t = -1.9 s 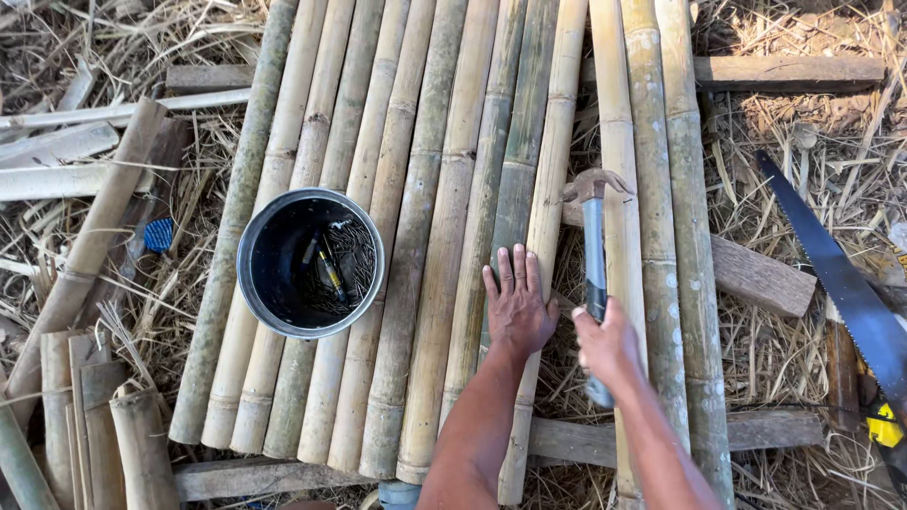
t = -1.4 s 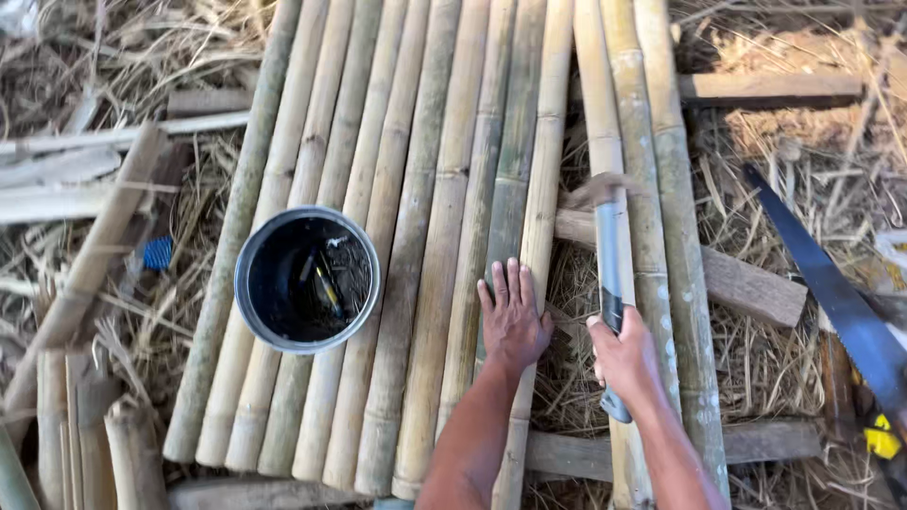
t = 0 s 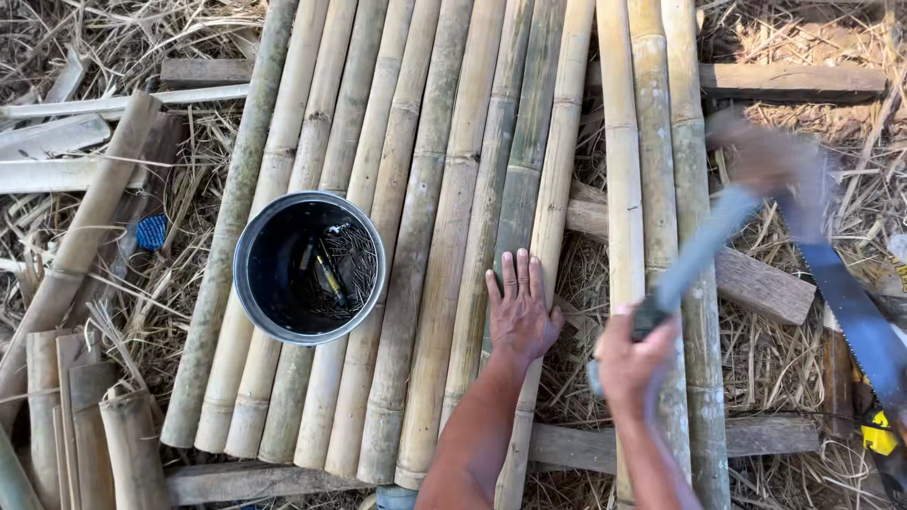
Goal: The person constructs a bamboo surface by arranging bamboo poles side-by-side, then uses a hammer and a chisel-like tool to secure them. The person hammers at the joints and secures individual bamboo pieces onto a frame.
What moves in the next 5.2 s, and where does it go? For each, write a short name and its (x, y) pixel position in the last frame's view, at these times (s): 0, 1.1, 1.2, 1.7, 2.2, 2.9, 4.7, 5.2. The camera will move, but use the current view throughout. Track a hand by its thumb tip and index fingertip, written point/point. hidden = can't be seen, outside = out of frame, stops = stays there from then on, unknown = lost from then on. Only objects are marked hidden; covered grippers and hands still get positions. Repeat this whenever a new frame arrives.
claw hammer: (697, 255) (589, 261) (584, 279) (578, 486) (570, 505) (560, 494) (573, 468) (569, 476)
left hand: (557, 310)/(529, 257) (554, 301)/(525, 258) (536, 294)/(527, 262) (484, 471)/(487, 497) (476, 469)/(492, 468) (473, 469)/(485, 474) outside outside
right hand: (615, 306)/(626, 309) (583, 318)/(606, 308) (577, 321)/(605, 316) outside outside outside outside/(583, 509) outside

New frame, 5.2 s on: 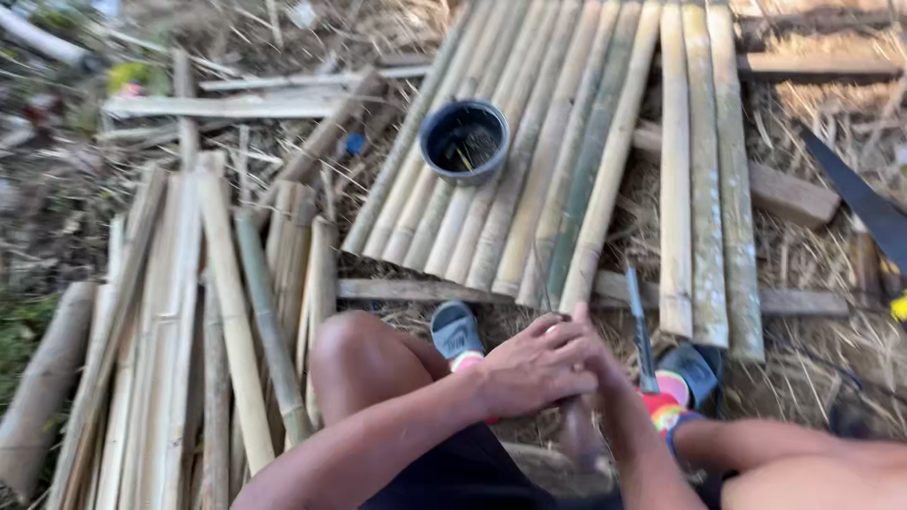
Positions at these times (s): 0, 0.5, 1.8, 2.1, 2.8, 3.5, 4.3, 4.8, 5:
claw hammer: (639, 329) (639, 329) (639, 329) (639, 329) (618, 290) (616, 332) (611, 331) (580, 265) (583, 288)
wooden-handled knife: (564, 371) (499, 324) (484, 316) (485, 294) (547, 245) (550, 222) (475, 280) (477, 273) (490, 257)
left hand: (572, 402)/(593, 392) (481, 378)/(462, 348) (439, 347)/(435, 335) (440, 313)/(433, 295) (544, 222)/(530, 204) (550, 182)/(545, 176) (414, 254)/(392, 258) (420, 256)/(410, 258) (440, 234)/(431, 228)
right hand: (577, 320)/(550, 326) (485, 321)/(488, 330) (465, 302)/(487, 320) (498, 278)/(512, 296) (610, 326)/(627, 328) (615, 382)/(629, 386) (603, 361)/(620, 365) (592, 291)/(601, 288) (600, 318)/(613, 317)

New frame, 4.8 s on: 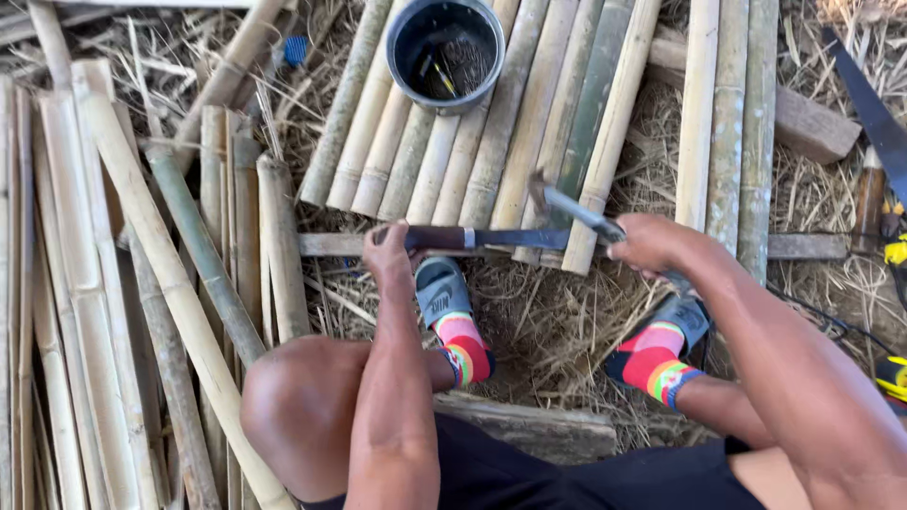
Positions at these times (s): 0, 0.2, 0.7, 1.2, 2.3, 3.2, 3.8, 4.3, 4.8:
claw hammer: (595, 222) (597, 249) (646, 253) (627, 273) (614, 304) (863, 156) (648, 208) (641, 229) (686, 272)
wooden-handled knife: (475, 238) (492, 223) (565, 223) (548, 203) (568, 201) (574, 161) (574, 161) (587, 159) (618, 179)
left hand: (404, 221)/(391, 222) (429, 196)/(417, 188) (540, 175)/(525, 161) (520, 161)/(506, 149) (573, 171)/(548, 148) (595, 154)/(566, 130) (596, 152)/(568, 130) (609, 151)/(582, 125) (642, 176)/(615, 146)
right hand: (613, 258)/(624, 253) (619, 288)/(634, 285) (643, 308)/(662, 305) (638, 326)/(655, 314) (625, 359)/(636, 346) outside (680, 254)/(696, 240) (660, 256)/(679, 243) (683, 355)/(696, 352)

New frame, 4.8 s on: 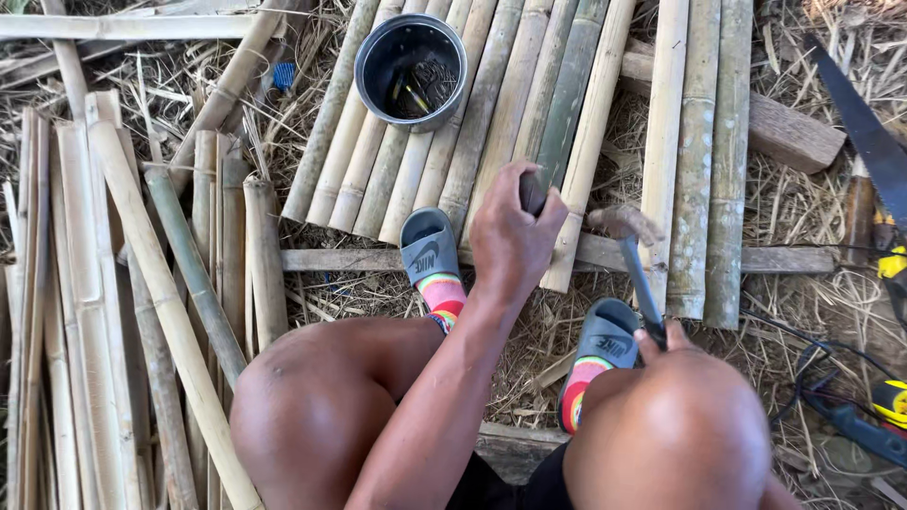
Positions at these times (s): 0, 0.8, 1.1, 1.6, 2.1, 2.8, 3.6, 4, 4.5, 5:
claw hammer: (642, 288) (591, 295) (611, 293) (601, 278) (618, 271) (637, 299) (659, 296) (669, 269) (658, 243) (624, 307)
wooden-handled knife: (533, 194) (552, 203) (545, 202) (550, 201) (543, 360) (557, 373) (579, 320) (594, 340) (583, 347) (586, 346)
left hand: (554, 191)/(528, 163) (570, 200)/(542, 174) (566, 201)/(540, 171) (573, 196)/(546, 168) (563, 440)/(547, 395) (581, 422)/(571, 381) (610, 339)/(585, 300) (627, 353)/(603, 306) (616, 426)/(601, 384) (638, 413)/(624, 365)
right hand: (640, 370)/(656, 368) (597, 330)/(612, 326) (600, 337)/(614, 334) (613, 309)/(627, 306) (623, 309)/(636, 307) (644, 332)/(653, 338) (656, 326)/(662, 332) (660, 299)/(668, 305) (652, 275)/(656, 280) (628, 327)/(636, 330)

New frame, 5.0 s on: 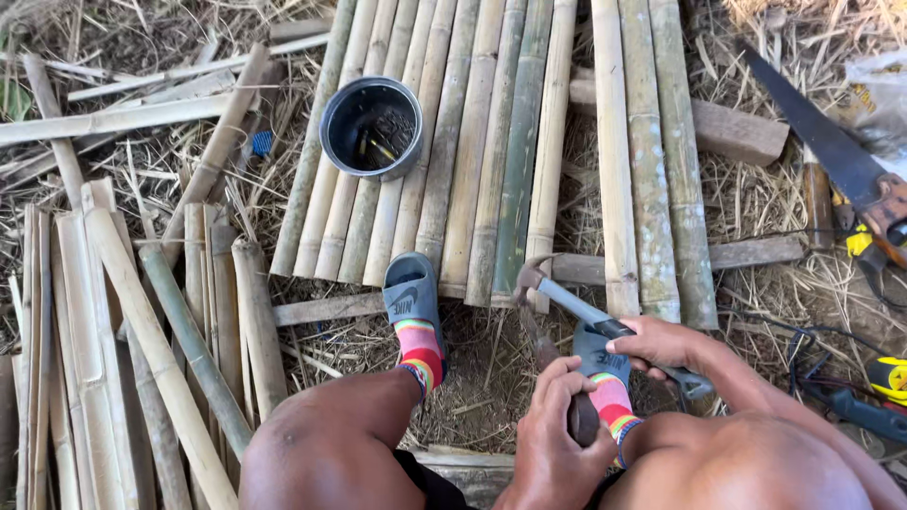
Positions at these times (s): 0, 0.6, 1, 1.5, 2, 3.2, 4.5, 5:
claw hammer: (602, 323) (621, 295) (655, 315) (782, 205) (590, 320) (654, 234) (694, 198) (865, 248)
wooden-handled knife: (553, 366) (560, 367) (565, 403) (508, 339) (482, 320) (341, 276) hidden hidden
left hand: (607, 425)/(587, 380) (614, 429)/(598, 382) (580, 428)/(566, 385) (529, 343)/(509, 327) (501, 320)/(479, 308) (363, 293)/(355, 264) (351, 367)/(345, 362) (509, 302)/(506, 301)
right hand: (608, 342)/(618, 344) (626, 334)/(633, 339) (666, 345)/(668, 335) (750, 294)/(772, 281) (589, 358)/(605, 372) (619, 276)/(632, 287) (660, 219)/(667, 237) (792, 259)/(791, 275)

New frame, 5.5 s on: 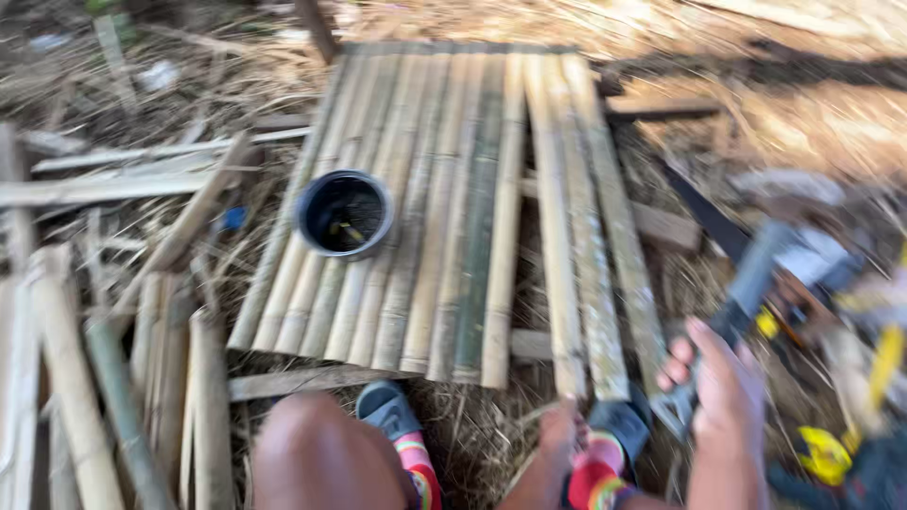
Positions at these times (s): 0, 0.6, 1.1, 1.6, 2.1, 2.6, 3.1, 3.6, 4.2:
claw hammer: (737, 305) (658, 292) (640, 291) (614, 301) (620, 309) (606, 308) (553, 340) (550, 330) (589, 325)
pale bamboo slat: (553, 213) (553, 213) (568, 207) (549, 204) (542, 209) (542, 211) (542, 213) (543, 193) (554, 203)
left hand: (571, 388)/(577, 409) (586, 383)/(592, 389) (590, 389)/(601, 396) (567, 396)/(578, 402) (534, 384)/(550, 396) (528, 385)/(543, 394) (525, 385)/(544, 398) (525, 379)/(546, 390) (520, 380)/(538, 403)
right hand: (693, 324)/(696, 328) (631, 316)/(638, 318) (608, 321)/(610, 336) (589, 319)/(595, 327) (600, 324)/(599, 328) (583, 332)/(589, 340) (548, 375)/(562, 381) (543, 364)/(551, 367) (571, 355)/(582, 366)

